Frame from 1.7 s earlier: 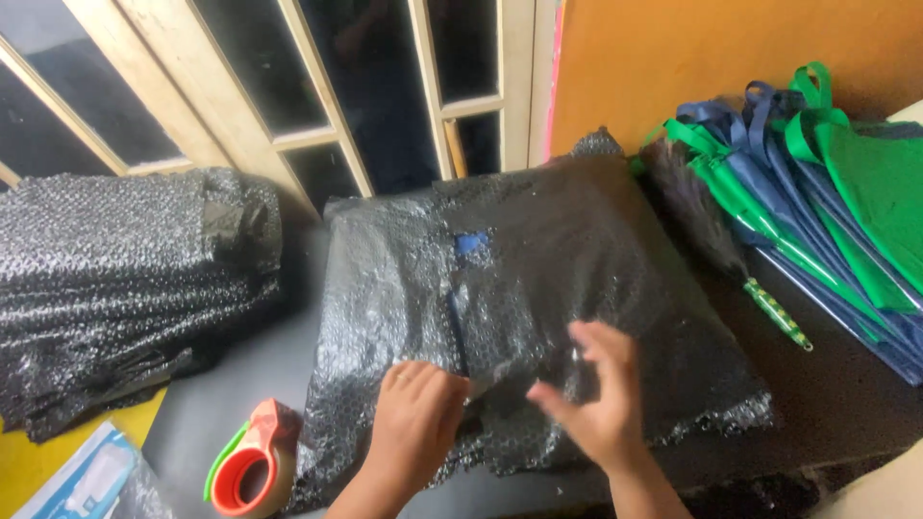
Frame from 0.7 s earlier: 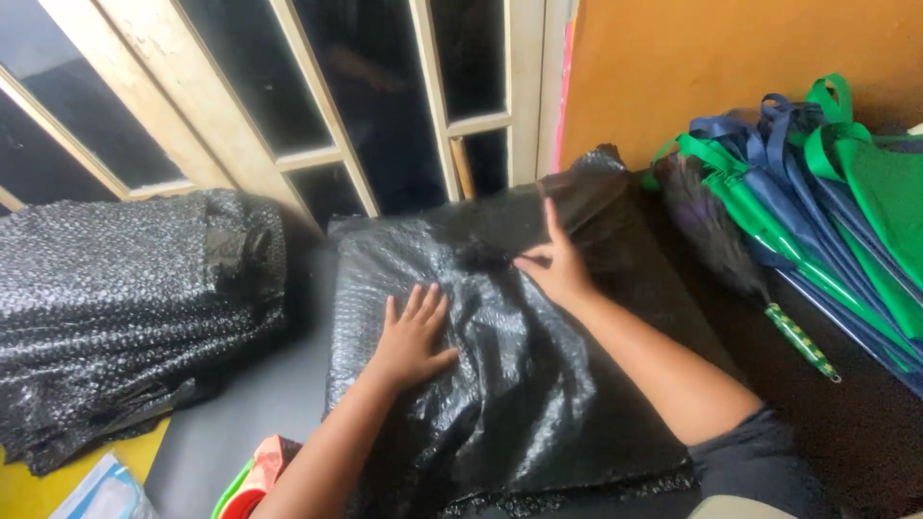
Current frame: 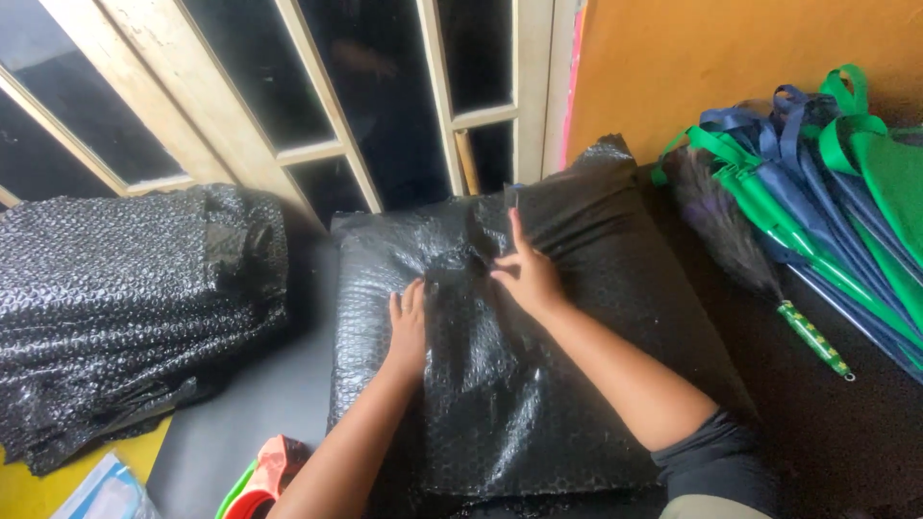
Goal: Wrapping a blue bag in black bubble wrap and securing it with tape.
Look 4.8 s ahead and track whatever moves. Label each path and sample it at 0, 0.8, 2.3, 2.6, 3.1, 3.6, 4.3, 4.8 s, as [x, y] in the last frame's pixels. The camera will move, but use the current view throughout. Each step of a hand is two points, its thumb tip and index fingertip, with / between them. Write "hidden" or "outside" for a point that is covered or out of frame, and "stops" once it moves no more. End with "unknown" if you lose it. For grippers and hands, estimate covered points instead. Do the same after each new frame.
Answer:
piece of clear tape: [513, 200] [493, 215] [469, 252] [449, 266] [441, 275] [444, 275] [447, 271] hidden
left hand: [436, 326]/[437, 295] [446, 295]/[441, 299] [442, 326]/[437, 263] [442, 327]/[436, 265] [443, 328]/[437, 266] [441, 326]/[436, 263] [444, 323]/[445, 272] [445, 323]/[438, 265]
right hand: [494, 275]/[515, 209] [495, 285]/[499, 219] [479, 265]/[477, 248] [460, 268]/[457, 258] [449, 284]/[447, 273] [450, 280]/[454, 263] [459, 282]/[451, 272] [452, 330]/[456, 273]

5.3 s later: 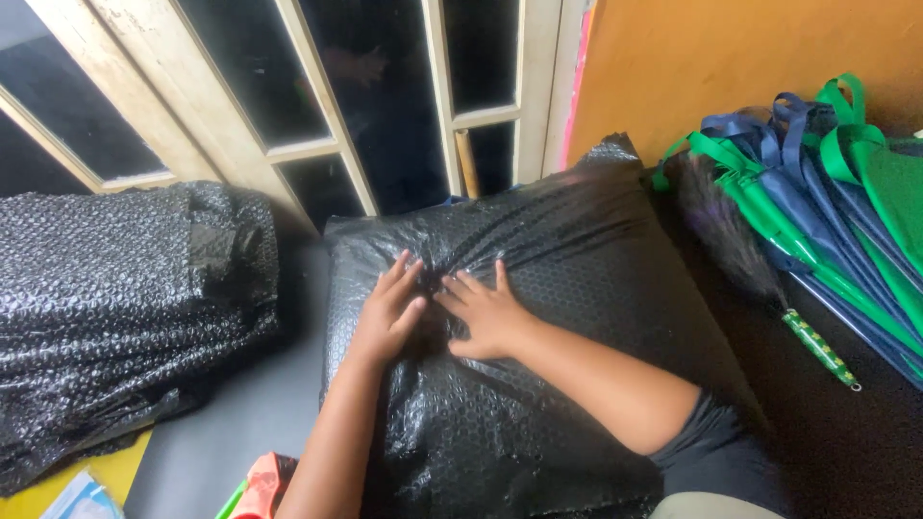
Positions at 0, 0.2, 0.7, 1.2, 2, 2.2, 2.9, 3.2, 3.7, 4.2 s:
orange and green tape dispenser: [260, 492] [260, 492] [260, 492] [260, 492] [268, 509] [262, 515] outside outside outside [557, 513]
left hand: [426, 302]/[422, 261] [431, 308]/[423, 260] [327, 435]/[299, 390] [362, 458]/[320, 421] [312, 507]/[235, 481] outside/[224, 498] outside outside outside/[536, 487] outside/[536, 518]
right hand: [454, 347]/[441, 297] [451, 334]/[440, 275] [620, 357]/[615, 292] [673, 400]/[689, 354] [546, 505]/[536, 473] [495, 495]/[489, 434] outside outside outside/[605, 498] [584, 498]/[585, 504]

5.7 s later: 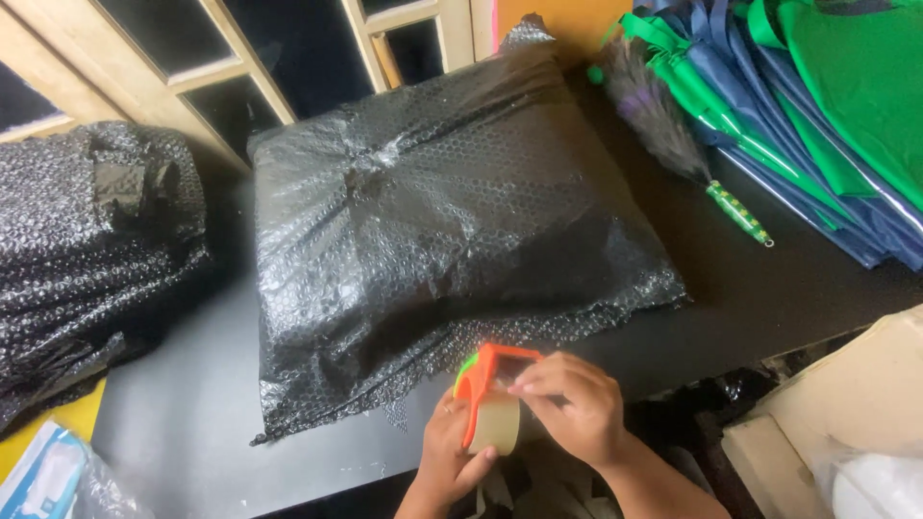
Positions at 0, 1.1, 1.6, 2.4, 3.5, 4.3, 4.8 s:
orange and green tape dispenser: [490, 401] [496, 460] [512, 482] [570, 511] [569, 480] [536, 454] [542, 459]
piece of clear tape: hidden [552, 374] [560, 448] [731, 417] [744, 371] stops
left hand: [498, 449]/[499, 417] outside/[493, 505] outside outside outside/[560, 514] [552, 518]/[544, 482] outside/[551, 487]
right hand: [514, 391]/[529, 391] [568, 367]/[581, 363] [556, 420]/[572, 420] [738, 421]/[740, 413] [735, 343]/[758, 337] [580, 431]/[588, 428] [575, 454]/[601, 459]

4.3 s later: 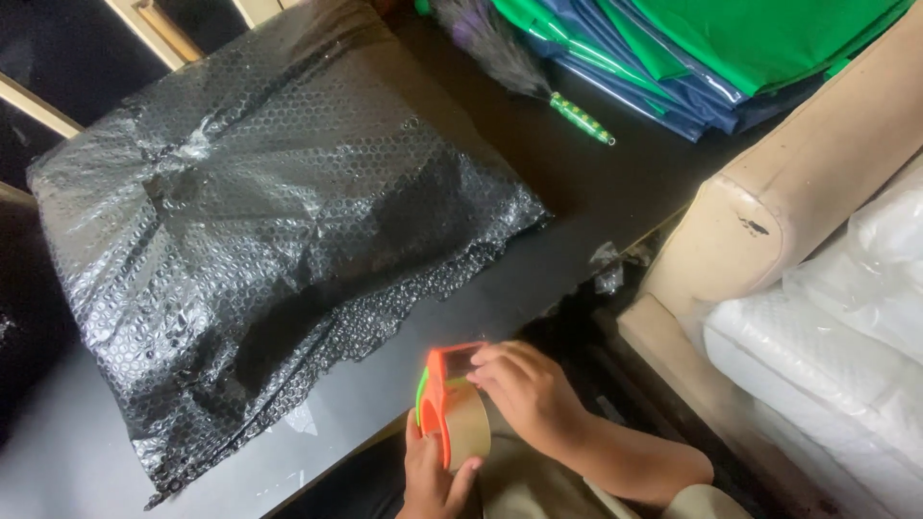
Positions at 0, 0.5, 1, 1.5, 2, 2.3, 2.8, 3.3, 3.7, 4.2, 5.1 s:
orange and green tape dispenser: [453, 407] [460, 408] [467, 423] [469, 437] [457, 453] [469, 438] [465, 424] [459, 415] [441, 419] [433, 411] [450, 440]
piece of clear tape: hidden hidden [493, 342] [494, 355] [513, 382] [563, 330] [578, 288] [574, 283] stops
left hand: [481, 458]/[467, 429] [483, 470]/[474, 431] [492, 494]/[480, 458] [485, 500]/[463, 474] [432, 472]/[432, 422] [492, 500]/[455, 427] [488, 485]/[467, 458] [482, 476]/[457, 420] [481, 471]/[457, 439] [470, 462]/[443, 439] [472, 507]/[456, 466]
right hand: [475, 374]/[479, 370] [472, 399]/[494, 396] [498, 338]/[516, 336] [496, 339]/[513, 334] [515, 382]/[529, 381] [572, 325]/[572, 318] [581, 286]/[578, 277] [553, 274]/[557, 235] [460, 381]/[464, 368] [451, 421]/[463, 407] [487, 353]/[509, 342]

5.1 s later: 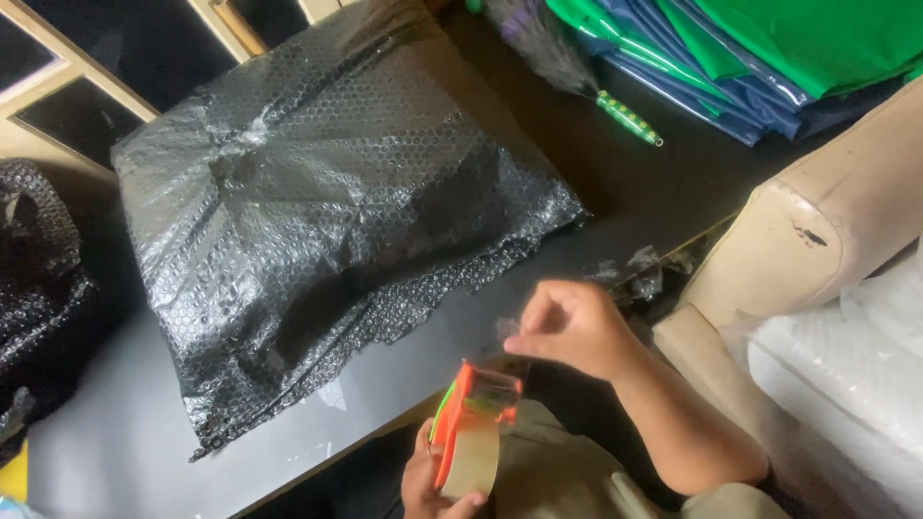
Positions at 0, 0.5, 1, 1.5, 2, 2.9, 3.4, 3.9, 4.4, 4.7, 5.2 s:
orange and green tape dispenser: [470, 430] [472, 444] [485, 449] [484, 445] [473, 434] [468, 421] [444, 419] [440, 406] [449, 423] [457, 440] [450, 455]
piece of clear tape: [506, 343] [501, 375] [524, 396] [560, 406] [565, 319] [560, 310] stops
piece of clear tape: hidden hidden hidden hidden hidden hidden hidden hidden [477, 396] [495, 366] [489, 381]
left hand: [487, 496]/[474, 456] [491, 503]/[467, 476] [512, 509]/[493, 467] [465, 465]/[464, 419] [500, 491]/[474, 450] [496, 484]/[475, 440] [482, 477]/[457, 444] [468, 463]/[441, 437] [476, 480]/[448, 433] [469, 507]/[456, 469] [465, 518]/[446, 496]
right hand: [514, 346]/[537, 337] [496, 370]/[511, 364] [523, 389]/[542, 390] [563, 401]/[577, 403] [574, 314]/[572, 306] [499, 378]/[497, 345] [466, 390]/[473, 385] [460, 424]/[471, 407] [480, 398]/[502, 391] [506, 360]/[525, 354] [485, 365]/[498, 359]

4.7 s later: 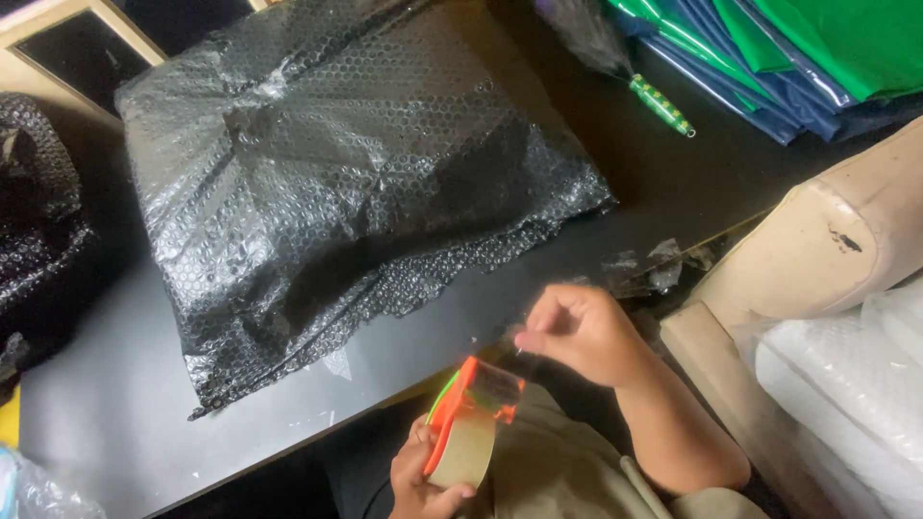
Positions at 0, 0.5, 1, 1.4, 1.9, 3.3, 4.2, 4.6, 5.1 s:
orange and green tape dispenser: [467, 422] [461, 437] [478, 443] [461, 432] [442, 432] [412, 412] [410, 429] [416, 457] [424, 464]
piece of clear tape: [513, 350] [501, 366] [529, 396] [534, 400] [542, 324] [527, 322] stops
left hand: [477, 489]/[464, 451] [474, 500]/[455, 477] [499, 497]/[471, 488] [483, 488]/[440, 488] [461, 485]/[436, 473] [458, 452]/[442, 438] [453, 510]/[419, 444] [435, 516]/[420, 490] [447, 511]/[408, 512]
right hand: [526, 345]/[546, 340] [497, 350]/[511, 344] [524, 386]/[538, 386] [532, 407]/[545, 402] [545, 321]/[545, 312] [442, 403]/[448, 395] [424, 426]/[449, 418] [434, 357]/[459, 337] [443, 383]/[461, 371]

